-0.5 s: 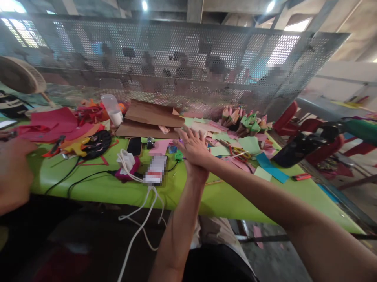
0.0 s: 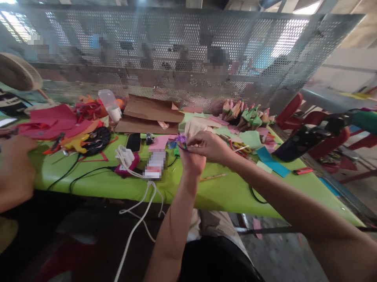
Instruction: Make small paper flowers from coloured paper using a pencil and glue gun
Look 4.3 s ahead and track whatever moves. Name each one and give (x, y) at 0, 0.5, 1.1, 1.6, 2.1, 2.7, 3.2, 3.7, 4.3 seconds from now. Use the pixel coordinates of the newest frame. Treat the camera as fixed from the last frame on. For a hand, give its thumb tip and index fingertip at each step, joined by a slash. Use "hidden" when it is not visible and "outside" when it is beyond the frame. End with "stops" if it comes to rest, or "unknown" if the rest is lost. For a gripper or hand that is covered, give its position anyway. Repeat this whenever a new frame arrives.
green paper flower with brown cone: hidden (201, 159) (198, 153) (198, 152) (199, 150) (201, 150) (202, 150) stops
thin purple ribbon strip: (186, 146) (199, 139) (212, 145) (203, 154) (201, 154) (202, 154) stops
left hand: (178, 133)/(194, 128) (187, 135)/(195, 135) (200, 160)/(193, 157) unknown
right hand: (189, 149)/(186, 146) (200, 140)/(202, 141) (214, 148)/(213, 148) (209, 156)/(207, 157) (209, 157)/(206, 158) (208, 157)/(207, 158) (208, 158)/(207, 158) (207, 155)/(209, 156) (207, 153)/(211, 155)

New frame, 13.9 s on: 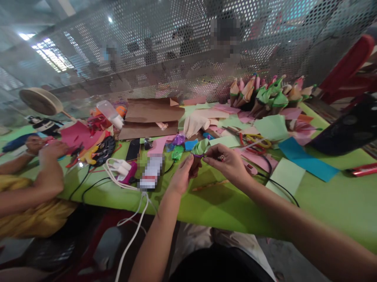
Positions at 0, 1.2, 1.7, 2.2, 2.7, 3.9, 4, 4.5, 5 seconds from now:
left hand: (194, 154)/(198, 162) (197, 155)/(200, 164) (199, 156)/(201, 162) (200, 157)/(201, 162) (199, 156)/(201, 161) (194, 154)/(198, 160) (194, 154)/(198, 160) (197, 155)/(198, 159) (198, 156)/(198, 160)

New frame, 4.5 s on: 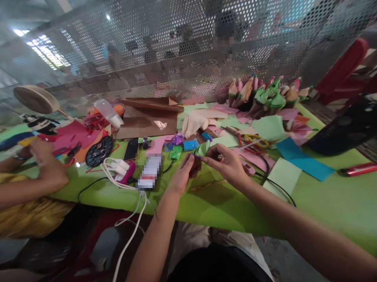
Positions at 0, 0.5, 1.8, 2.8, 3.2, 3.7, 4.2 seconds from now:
left hand: (195, 155)/(196, 159) (196, 156)/(197, 159) (194, 155)/(195, 154) (194, 153)/(195, 166) stops

